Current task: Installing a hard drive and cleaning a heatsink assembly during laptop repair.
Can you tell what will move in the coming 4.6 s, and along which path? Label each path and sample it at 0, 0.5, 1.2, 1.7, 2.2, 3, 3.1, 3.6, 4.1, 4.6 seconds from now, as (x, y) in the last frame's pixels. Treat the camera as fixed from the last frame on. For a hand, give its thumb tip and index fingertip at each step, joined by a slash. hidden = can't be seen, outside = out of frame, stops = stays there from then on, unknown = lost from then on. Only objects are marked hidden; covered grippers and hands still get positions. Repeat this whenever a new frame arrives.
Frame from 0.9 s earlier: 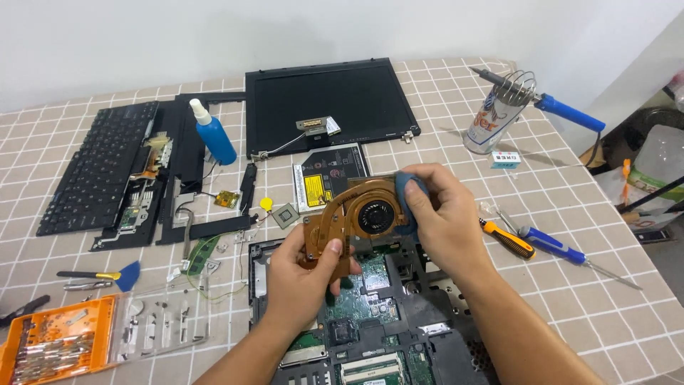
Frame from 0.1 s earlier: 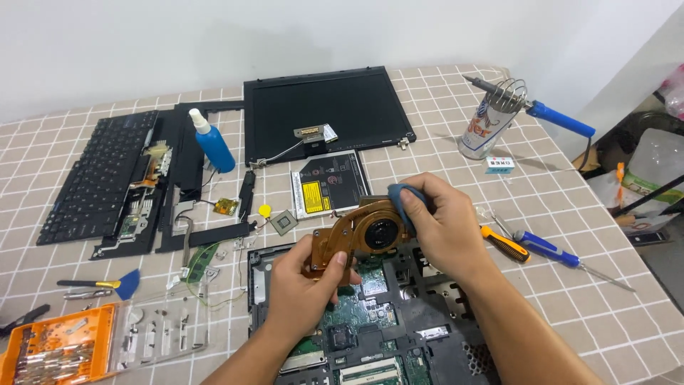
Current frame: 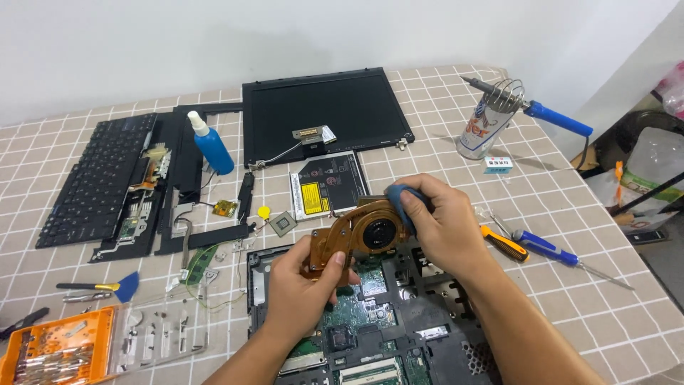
copper heatsink and fan assembly: (358, 233) (360, 235) (349, 222) (353, 227) (359, 231) (363, 232) (363, 232) (365, 232) (368, 215) (368, 220)
blue cleaning cloth: (402, 203) (408, 201) (440, 183) (413, 198) (420, 201) (410, 188) (410, 188) (412, 186) (423, 212) (421, 216)
left hand: (341, 255)/(344, 254) (344, 259)/(343, 256) (333, 247)/(332, 240) (339, 253)/(343, 246) (343, 258)/(345, 245) (323, 243)/(348, 230) (322, 242)/(347, 227) (316, 240)/(345, 220) (342, 257)/(309, 214) (339, 258)/(318, 240)
right hand: (403, 191)/(391, 191) (401, 195)/(401, 193) (437, 173)/(425, 168) (397, 197)/(382, 185) (407, 204)/(391, 198) (404, 183)/(397, 194) (404, 184)/(399, 195) (408, 182)/(406, 183) (419, 188)/(416, 175) (416, 193)/(410, 178)

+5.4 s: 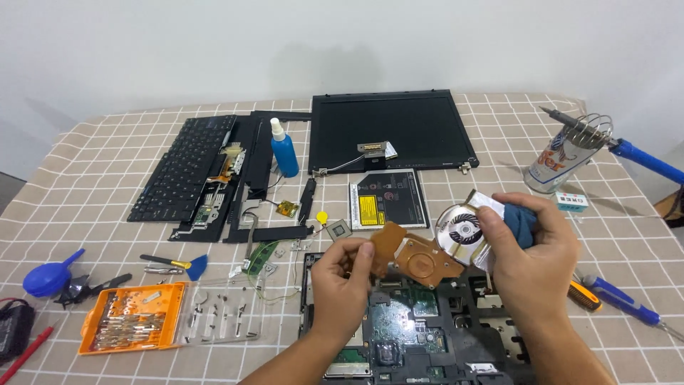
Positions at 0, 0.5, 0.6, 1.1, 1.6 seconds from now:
left hand: (369, 247)/(377, 252) (373, 248)/(376, 230) (374, 247)/(379, 231) (378, 250)/(378, 245) (377, 251)/(378, 245)

